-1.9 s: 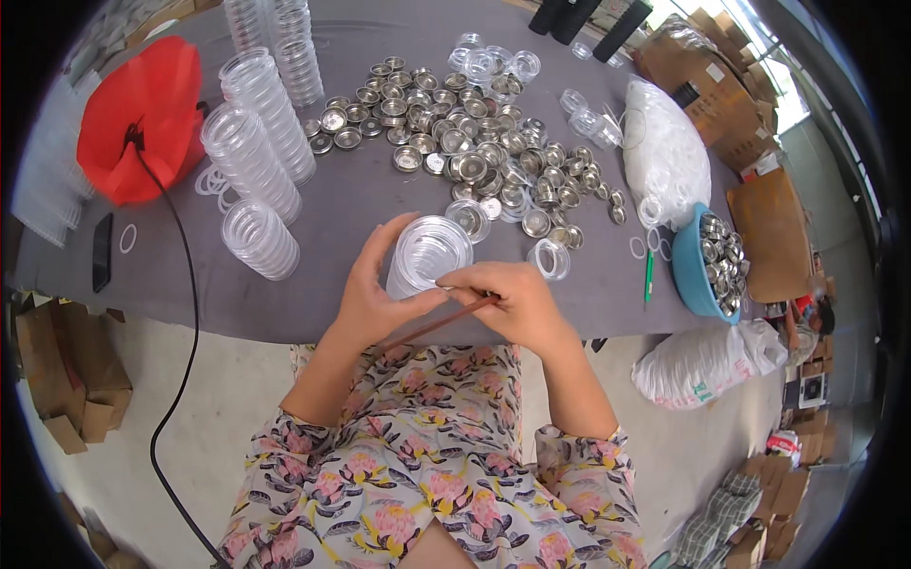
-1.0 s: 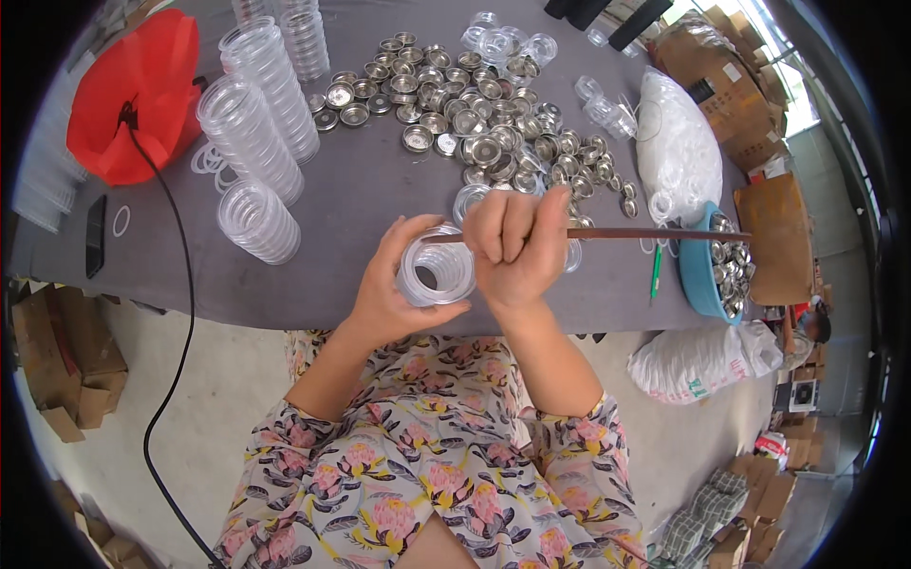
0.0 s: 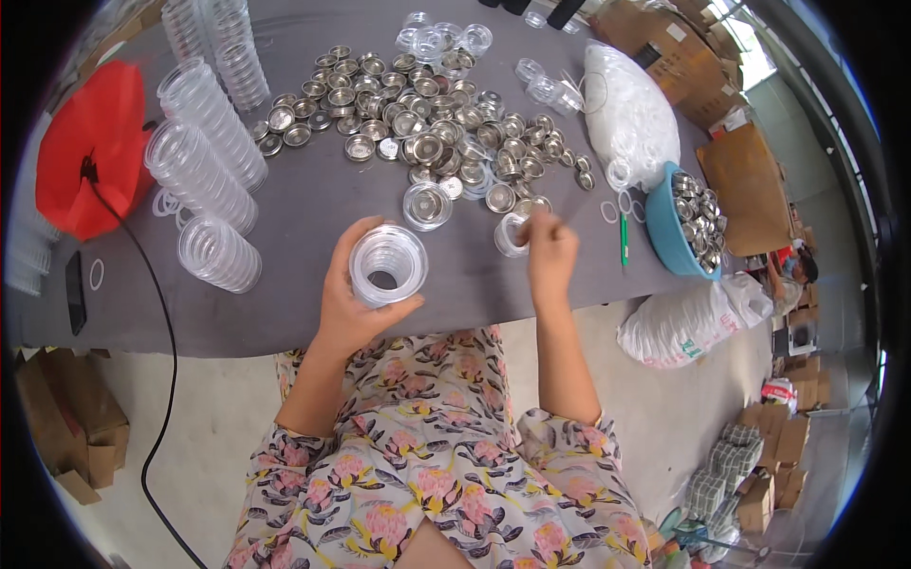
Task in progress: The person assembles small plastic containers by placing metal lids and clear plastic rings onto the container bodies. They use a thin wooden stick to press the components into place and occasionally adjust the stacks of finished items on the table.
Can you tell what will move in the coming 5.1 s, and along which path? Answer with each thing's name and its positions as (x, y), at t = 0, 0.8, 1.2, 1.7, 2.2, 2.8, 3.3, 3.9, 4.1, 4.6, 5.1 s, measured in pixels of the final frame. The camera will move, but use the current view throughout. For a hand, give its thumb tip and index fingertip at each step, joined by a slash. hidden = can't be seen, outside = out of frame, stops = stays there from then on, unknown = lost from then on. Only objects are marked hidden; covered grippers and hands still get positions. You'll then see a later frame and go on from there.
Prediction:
thin wooden stick: (542, 228) (494, 228) (520, 243) (541, 236) (586, 222) (535, 169) (587, 204) (538, 214) (518, 203) (523, 182) (513, 134)
clear plastic ring lid: (514, 235) (514, 235) (521, 237) (407, 251) (381, 257) (380, 256) (377, 252) (376, 256) (368, 263) (374, 261) (376, 260)
left hand: (417, 299)/(376, 220) (411, 300)/(367, 218) (412, 301)/(367, 220) (410, 309)/(358, 204) (412, 309)/(375, 207) (420, 303)/(382, 212) (404, 306)/(381, 240) (411, 306)/(393, 277) (420, 297)/(379, 232) (435, 302)/(374, 220) (438, 302)/(368, 218)
right hand: (532, 213)/(524, 235) (511, 247)/(514, 246) (508, 251)/(523, 232) (434, 291)/(420, 265) (615, 173)/(577, 252) (489, 134)/(469, 214) (600, 153)/(553, 235) (561, 153)/(532, 249) (518, 155)/(499, 247) (479, 133)/(486, 238) (431, 113)/(449, 216)

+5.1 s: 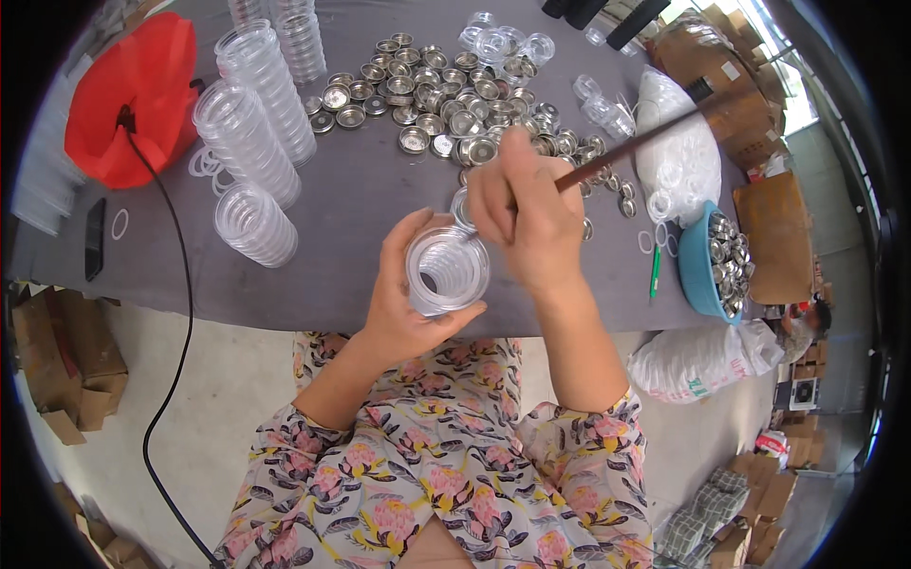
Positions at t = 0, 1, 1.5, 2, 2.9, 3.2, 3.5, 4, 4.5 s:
tall stack of clear plastic rings: (446, 270) (443, 272) (442, 271) (433, 269) (397, 221) stops
thin wooden stick: (598, 164) (466, 222) (541, 238) (504, 285) (544, 255) (516, 245) (515, 205) (558, 210) (528, 246)
clear plastic ring lid: (465, 208) (465, 208) (503, 217) (519, 260) (524, 252) (484, 247) (484, 247) (484, 247) (493, 300)
thin white gasket ring: hidden hidden hidden hidden hidden hidden (523, 186) (534, 206) (485, 278)
left hand: (480, 310)/(425, 215) (472, 310)/(411, 213) (467, 309)/(408, 216) (458, 309)/(387, 229) (394, 301)/(324, 242) (458, 370)/(464, 324) (470, 353)/(475, 312) (475, 336)/(483, 300) (465, 336)/(477, 318)
right hand: (522, 126)/(519, 232) (477, 233)/(482, 227) (524, 223)/(520, 229) (513, 294)/(512, 283) (531, 255)/(534, 253) (512, 256)/(516, 248) (523, 217)/(525, 209) (551, 214)/(555, 212) (507, 271)/(507, 274)

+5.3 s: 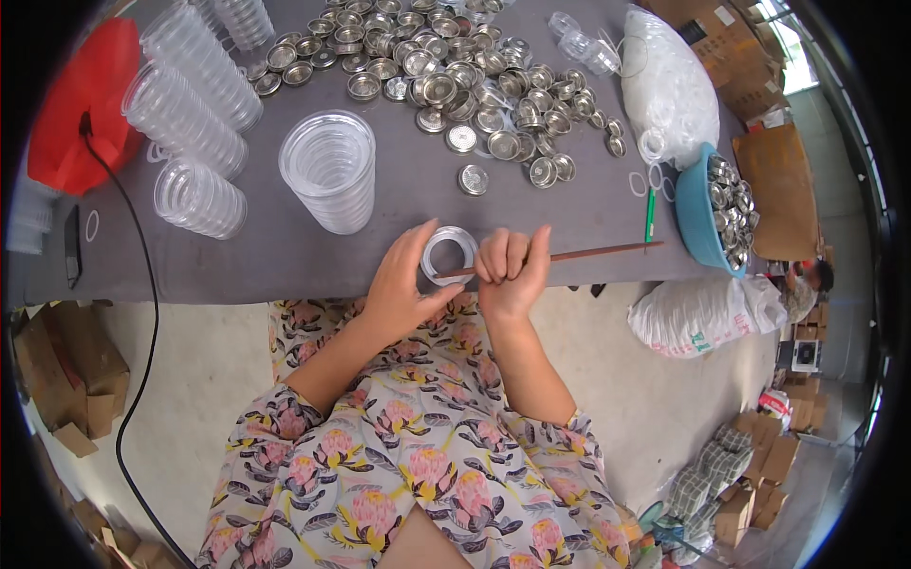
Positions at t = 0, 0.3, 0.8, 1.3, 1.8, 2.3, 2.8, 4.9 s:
thin wooden stick: (549, 259) (553, 241) (561, 255) (535, 188) (542, 202) (540, 202) (538, 193) (543, 274)
clear plastic ring lid: (450, 256) (447, 255) (448, 252) (446, 252) (447, 250) (448, 250) (446, 248) (328, 141)
left hand: (456, 290)/(434, 224) (456, 290)/(437, 226) (459, 289)/(437, 225) (459, 288)/(436, 225) (459, 287)/(436, 223) (460, 287)/(433, 219) (460, 287)/(433, 219) (352, 198)/(335, 153)
right hand: (558, 224)/(523, 275) (539, 210)/(499, 258) (524, 215)/(504, 277) (496, 173)/(495, 238) (504, 183)/(496, 249) (513, 181)/(493, 242) (504, 177)/(489, 239) (501, 221)/(467, 237)

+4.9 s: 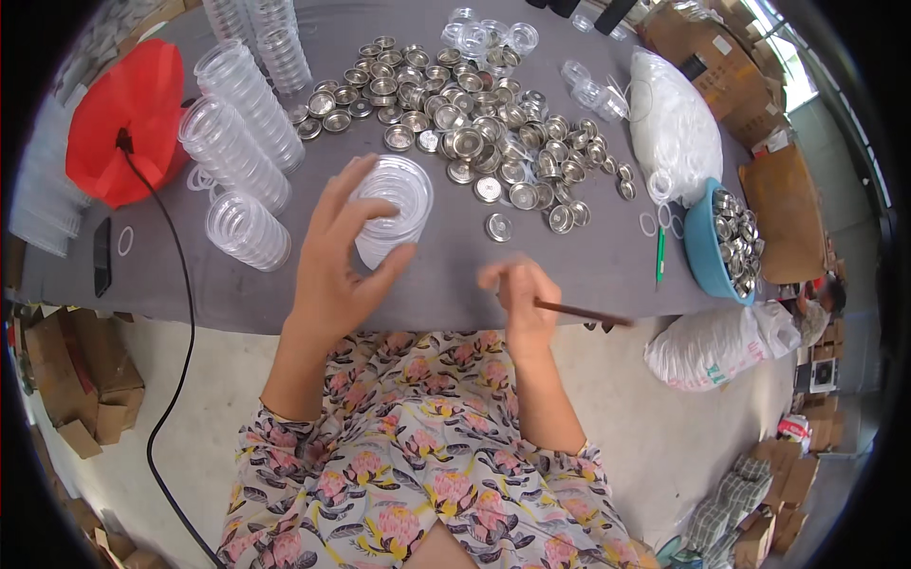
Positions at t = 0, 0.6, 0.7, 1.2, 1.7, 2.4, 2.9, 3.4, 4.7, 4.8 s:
tall stack of clear plastic rings: (390, 211) (406, 215) (414, 226) (365, 245) (442, 226) (413, 217) (414, 219) (415, 220) (416, 247) (420, 248)
thin wooden stick: (562, 309) (432, 280) (535, 244) (457, 281) (567, 271) (447, 241) (448, 260) (448, 261) (460, 266) (474, 266)
left hand: (397, 242)/(385, 202) (399, 275)/(367, 229) (393, 291)/(362, 238) (356, 269)/(296, 202) (466, 254)/(438, 173) (442, 260)/(422, 225) (442, 260)/(418, 237) (437, 257)/(415, 246) (446, 293)/(370, 225) (459, 285)/(377, 208)
right hand: (526, 264)/(496, 278) (440, 237)/(429, 216) (469, 230)/(464, 212) (442, 262)/(436, 257) (545, 253)/(501, 260) (407, 239)/(423, 190) (403, 243)/(421, 200) (403, 245)/(424, 198) (407, 278)/(421, 229) (438, 281)/(441, 221)

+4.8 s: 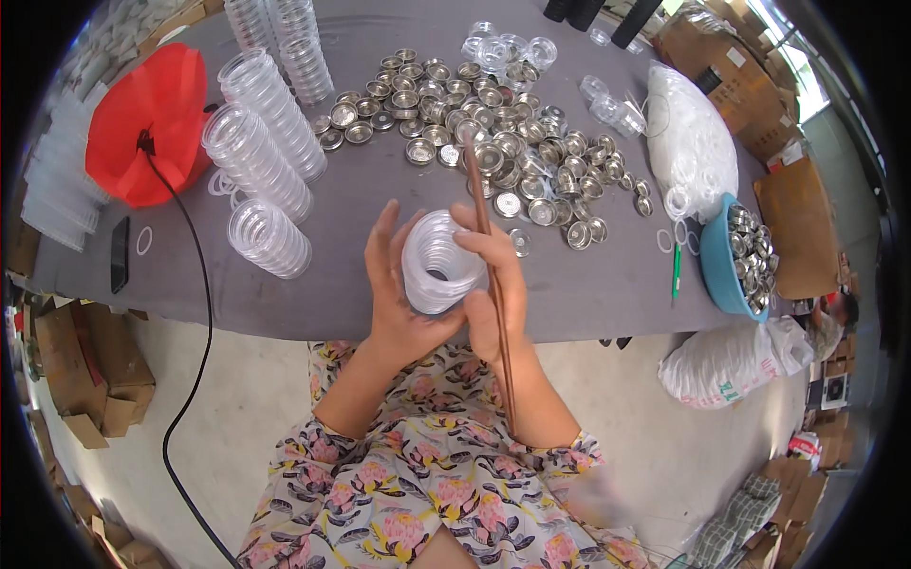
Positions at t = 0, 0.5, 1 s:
tall stack of clear plastic rings: (440, 262) (422, 254) (439, 262)
thin wooden stick: (492, 282) (464, 307) (467, 346)
left hand: (477, 299)/(399, 221) (459, 290)/(397, 209) (460, 311)/(415, 236)
right hand: (457, 295)/(461, 237) (416, 306)/(453, 249) (425, 305)/(449, 253)

